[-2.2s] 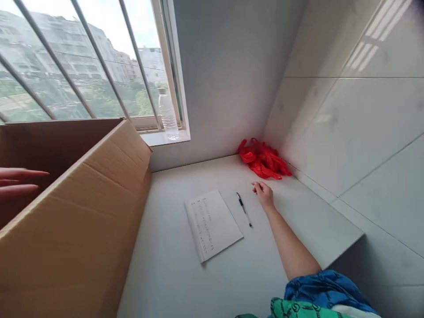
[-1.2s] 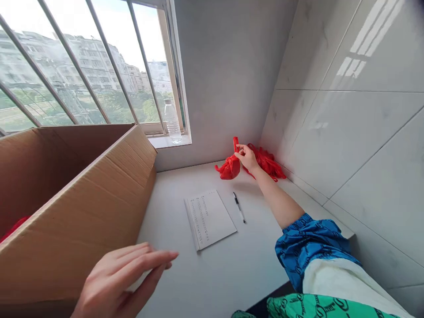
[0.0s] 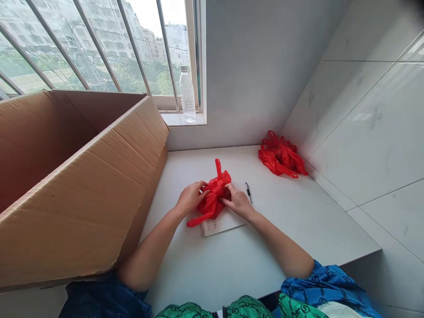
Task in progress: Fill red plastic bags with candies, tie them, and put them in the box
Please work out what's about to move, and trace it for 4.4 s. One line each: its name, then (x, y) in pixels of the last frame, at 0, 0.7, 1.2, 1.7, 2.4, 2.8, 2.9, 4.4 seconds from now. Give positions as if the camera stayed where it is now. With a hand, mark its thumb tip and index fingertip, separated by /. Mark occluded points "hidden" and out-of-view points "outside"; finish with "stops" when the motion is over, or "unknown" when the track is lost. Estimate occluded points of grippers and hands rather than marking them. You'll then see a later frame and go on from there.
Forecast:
left hand: (208, 189)/(209, 187) (217, 192)/(218, 180) (215, 194)/(216, 182) (211, 186)/(212, 177) (224, 193)/(220, 180) (224, 194)/(220, 180) (224, 194)/(220, 180) (226, 184)/(216, 188)
right hand: (221, 197)/(223, 192) (218, 192)/(220, 177) (217, 194)/(221, 181) (224, 187)/(225, 177) (219, 189)/(222, 177) (219, 189)/(222, 177) (219, 189)/(222, 177) (259, 174)/(254, 174)

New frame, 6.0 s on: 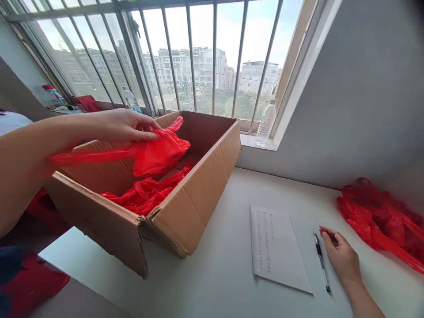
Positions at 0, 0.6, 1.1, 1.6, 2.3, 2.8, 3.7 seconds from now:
red plastic bag: (158, 153) (162, 181) hidden hidden hidden hidden hidden
red plastic bag: hidden hidden (376, 208) (368, 204) (295, 223) (284, 216) (303, 226)
left hand: (157, 136)/(154, 134) (161, 144)/(157, 140) unknown
right hand: (324, 234)/(321, 230) (325, 234)/(323, 232) (346, 218)/(340, 214) (370, 202)/(367, 206) (304, 232)/(302, 231) (322, 229)/(315, 224) (323, 229)/(324, 223)

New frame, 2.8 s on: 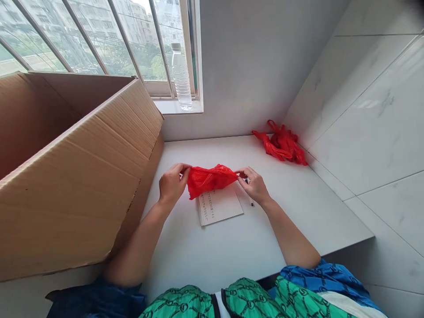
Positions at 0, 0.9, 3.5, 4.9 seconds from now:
red plastic bag: (211, 179) (222, 182) (214, 185) (211, 192)
left hand: (189, 169)/(192, 169) (211, 185)/(213, 171) (212, 176)/(208, 168) (202, 164)/(195, 168)
right hand: (238, 177)/(234, 175) (236, 177)/(238, 172) (219, 186)/(213, 171) (219, 162)/(210, 164)

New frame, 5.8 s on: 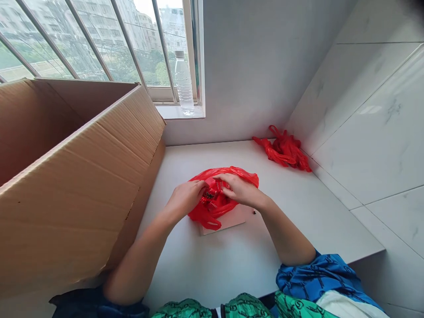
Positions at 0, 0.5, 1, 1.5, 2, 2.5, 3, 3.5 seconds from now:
left hand: (204, 188)/(207, 193) (207, 198)/(208, 199) (200, 202)/(202, 198) (206, 181)/(214, 174) (209, 187)/(214, 172) (206, 190)/(207, 195) (204, 197)/(208, 197) (199, 185)/(207, 179)
right hand: (225, 189)/(212, 182) (230, 188)/(224, 188) (231, 188)/(226, 184) (217, 183)/(220, 188) (217, 181)/(227, 189) (227, 187)/(231, 194) unknown

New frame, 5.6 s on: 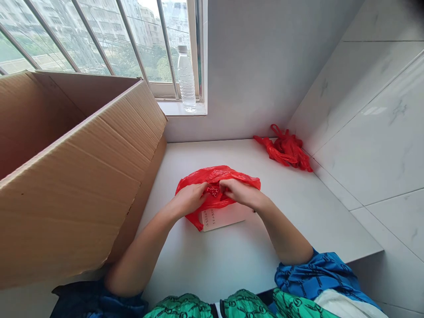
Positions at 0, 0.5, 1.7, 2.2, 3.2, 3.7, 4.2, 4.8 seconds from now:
red plastic bag: (215, 189) (213, 194) (213, 194) (215, 192) (223, 195) (259, 243) (228, 205) (215, 208)
red candy with round white label: hidden (218, 190) (214, 180) (221, 192) hidden hidden hidden hidden
left hand: (209, 194)/(210, 197) (216, 188)/(221, 183) (209, 177)/(204, 185) (201, 188)/(194, 197) (155, 175)/(146, 167) (255, 177)/(261, 165) (233, 188)/(210, 147) (212, 170)/(221, 167)
right hand: (227, 191)/(223, 195) (226, 186)/(224, 185) (222, 185)/(215, 183) (233, 180)/(227, 185) (284, 146)/(276, 146) unknown

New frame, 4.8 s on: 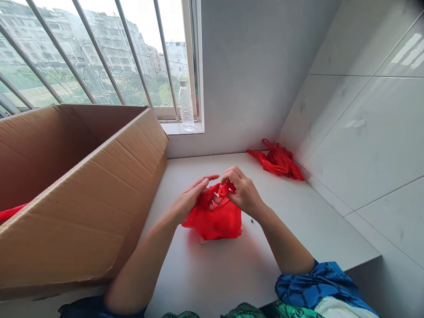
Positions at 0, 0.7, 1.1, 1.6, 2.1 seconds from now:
red plastic bag: (214, 215) (202, 211) (207, 217) (206, 222) (206, 225)
left hand: (210, 180)/(219, 178) (182, 180)/(179, 177) (204, 205)/(205, 202) (206, 212)/(207, 200) (204, 213)/(208, 206)
right hand: (224, 188)/(222, 187) (249, 219)/(252, 224) (215, 222)/(213, 192) (204, 221)/(204, 198) (208, 221)/(206, 199)

